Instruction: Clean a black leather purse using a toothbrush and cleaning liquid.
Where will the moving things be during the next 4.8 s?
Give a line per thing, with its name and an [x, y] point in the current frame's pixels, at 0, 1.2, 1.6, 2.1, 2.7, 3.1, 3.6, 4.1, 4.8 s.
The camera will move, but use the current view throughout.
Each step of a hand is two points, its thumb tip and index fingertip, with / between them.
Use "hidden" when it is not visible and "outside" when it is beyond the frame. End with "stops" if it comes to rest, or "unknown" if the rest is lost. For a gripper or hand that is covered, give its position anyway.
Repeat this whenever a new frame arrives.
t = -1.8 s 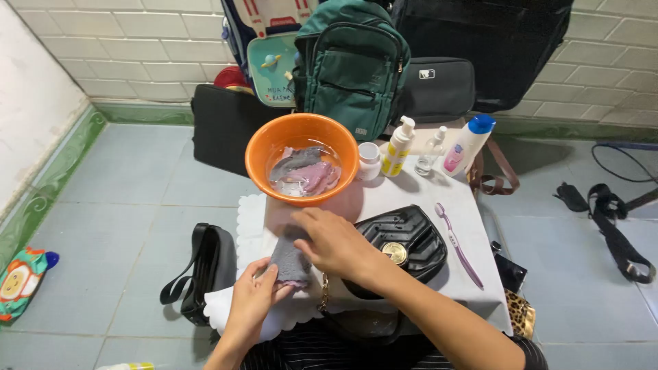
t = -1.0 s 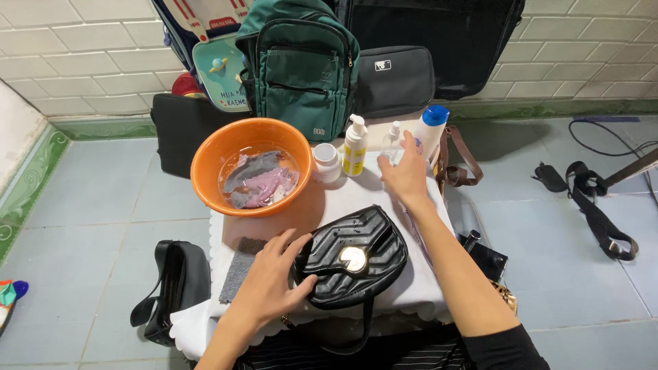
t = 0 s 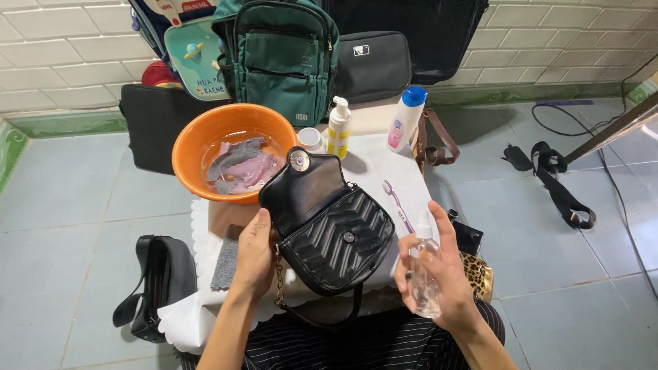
black quilted leather purse: [331, 230] [316, 234] [317, 233] [333, 233] [335, 235] [334, 242] [336, 240] [329, 230] [329, 230]
folded gray and pink cloth: [226, 262] [226, 262] [226, 262] [226, 262] [226, 262] [226, 262] [226, 262] [226, 262] [240, 266]
small clear spray bottle: [425, 267] [334, 220] [377, 241] [368, 274] [401, 258] [404, 257] [411, 169] [368, 135] [363, 134]
left hand: [264, 212]/[287, 209] [264, 210]/[285, 221] [268, 211]/[283, 224] [275, 209]/[287, 224] [270, 214]/[283, 229] [269, 221]/[285, 231] [278, 223]/[280, 221] [289, 231]/[275, 207] [241, 269]/[244, 263]
right hand: [419, 253]/[433, 196] [321, 219]/[317, 189] [361, 253]/[373, 207] [351, 275]/[353, 243] [387, 259]/[394, 233] [388, 256]/[387, 230] [390, 164]/[399, 147] [361, 121]/[363, 116] [336, 266]/[322, 253]

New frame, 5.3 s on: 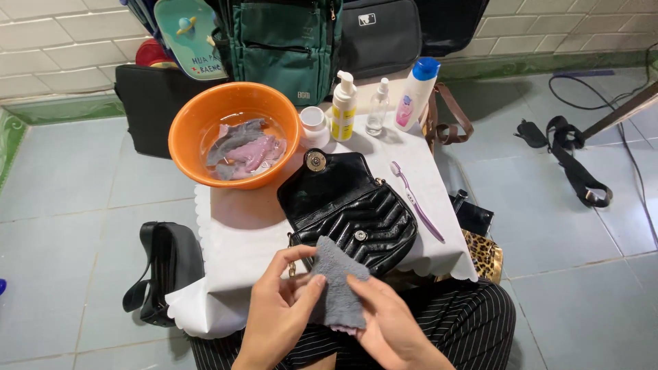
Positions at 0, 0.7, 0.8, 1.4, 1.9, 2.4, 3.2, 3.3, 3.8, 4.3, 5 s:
folded gray and pink cloth: [337, 285] [316, 247] [334, 248] [361, 265] [362, 250] [346, 183] [306, 208] [311, 199] [333, 193] [308, 218] [326, 199]
left hand: [322, 287]/[317, 254] [317, 283]/[295, 224] [330, 293]/[296, 224] [327, 290]/[302, 229] [334, 280]/[304, 232] [335, 268]/[308, 236] [334, 275]/[309, 240] [335, 275]/[310, 242] stops
right hand: [353, 280]/[332, 275] [314, 282]/[309, 254] [341, 278]/[332, 244] [361, 291]/[357, 257] [366, 272]/[363, 238] [335, 199]/[348, 174] [303, 225]/[297, 204] [317, 211]/[308, 188] [345, 207]/[333, 188] [309, 244]/[304, 224] [304, 214]/[315, 193]

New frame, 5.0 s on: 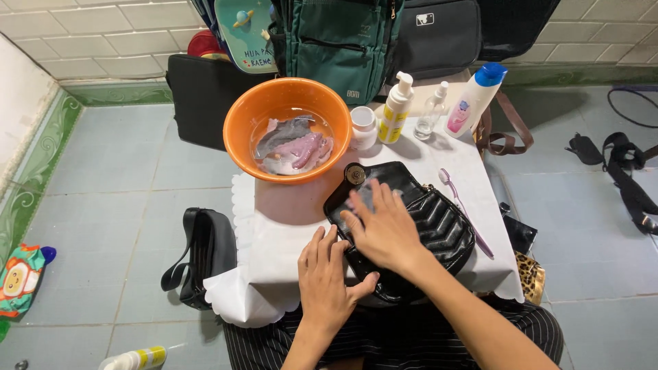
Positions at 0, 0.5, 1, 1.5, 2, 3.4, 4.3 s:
folded gray and pink cloth: [368, 200] [353, 215] [380, 195] [354, 212] [361, 211] [435, 217] [428, 189]
left hand: [377, 275]/[346, 244] [379, 283]/[340, 231] [376, 277]/[347, 251] [380, 277]/[345, 245] [376, 272]/[346, 250] [350, 251]/[345, 243] [353, 249]/[345, 244]
right hand: [345, 214]/[355, 192] [328, 236]/[332, 218] [371, 211]/[367, 192] [343, 249]/[340, 235] [359, 230]/[352, 211] [425, 245]/[430, 214] [382, 215]/[419, 184]

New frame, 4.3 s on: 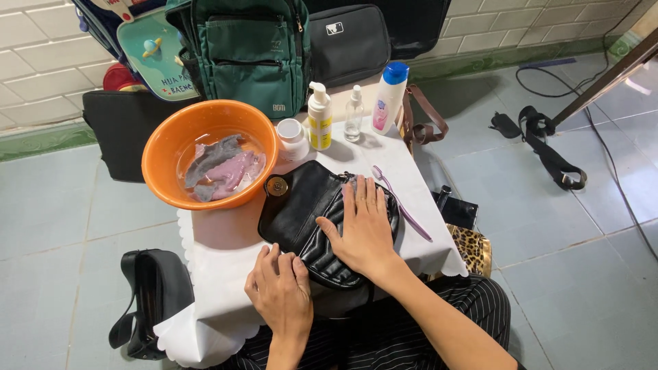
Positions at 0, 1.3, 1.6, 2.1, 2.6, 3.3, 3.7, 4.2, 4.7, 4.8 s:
folded gray and pink cloth: [360, 187] [351, 242] [365, 223] [317, 187] [284, 219] [284, 211] [312, 190] [309, 199] [294, 228] [287, 239]
left hand: [298, 259]/[291, 256] [302, 267]/[296, 265] [302, 267]/[296, 264] [304, 267]/[297, 264] [307, 272]/[294, 250] [308, 269]/[299, 255] [307, 269]/[300, 265] [310, 270]/[299, 266] [304, 274]/[295, 253] [302, 278]/[291, 253]
right hand: [321, 220]/[352, 185] [328, 298]/[340, 243] [351, 259]/[363, 218] [281, 208]/[303, 181] [282, 248]/[274, 226] [281, 240]/[268, 222] [316, 209]/[305, 190] [306, 216]/[296, 201] [295, 255]/[288, 233] [291, 266]/[278, 246]

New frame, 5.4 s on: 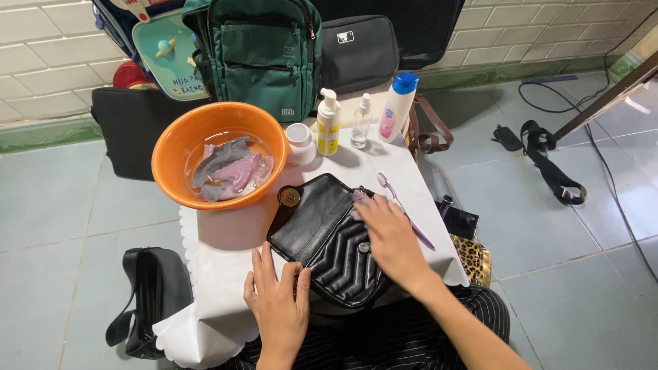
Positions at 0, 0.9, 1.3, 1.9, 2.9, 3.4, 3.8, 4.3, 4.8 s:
folded gray and pink cloth: [361, 203] [355, 291] [378, 295] [285, 269] [226, 238] stops
white bottle with blue cap: [397, 107] [397, 107] [397, 107] [397, 107] [399, 103] [418, 218] [425, 248] [421, 216] [407, 202]
left hand: [309, 273]/[301, 272] [347, 301]/[337, 283] [368, 320]/[366, 293] [271, 273]/[273, 263] [212, 315]/[199, 306] [379, 231]/[372, 195] [373, 235]/[365, 220] [300, 242]/[318, 232] [259, 253]/[264, 242]
right hand: [368, 225]/[355, 202] [367, 306]/[359, 249] [395, 317]/[391, 263] [395, 308]/[385, 309] [383, 123]/[395, 108] [408, 246]/[401, 202] [425, 267]/[411, 226] [427, 210]/[409, 192] [422, 189]/[399, 183]

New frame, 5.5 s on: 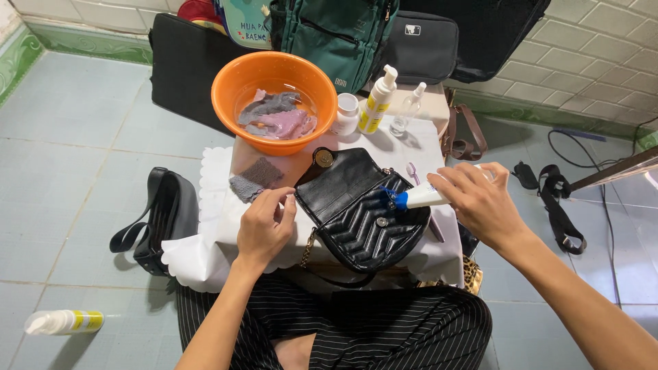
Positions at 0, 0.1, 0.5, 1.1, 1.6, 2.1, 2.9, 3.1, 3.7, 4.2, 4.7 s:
white bottle with blue cap: [437, 192] [437, 193] [438, 194] [437, 187] [440, 172] [463, 134] [446, 115] [445, 114] [439, 118] stops
purple toothbrush: [426, 206] [426, 206] [426, 206] [426, 206] [426, 206] [426, 206] [426, 206] [426, 206] [426, 206] [426, 206] [469, 206]
left hand: [292, 197]/[295, 192] [292, 197]/[295, 192] [293, 196]/[296, 192] [293, 197]/[296, 192] [292, 199]/[295, 194] [292, 199]/[296, 194] [294, 202]/[294, 194] [294, 202]/[294, 194] [293, 201]/[293, 195] [291, 205]/[288, 195] [323, 250]/[317, 224]
right hand: [450, 193]/[432, 176] [452, 196]/[432, 177] [448, 193]/[432, 177] [443, 186]/[431, 172] [433, 177]/[433, 151] [442, 143]/[460, 124] [448, 109]/[473, 75] [449, 104]/[475, 76] [440, 113]/[490, 76] [424, 221]/[427, 211] [478, 226]/[468, 218]

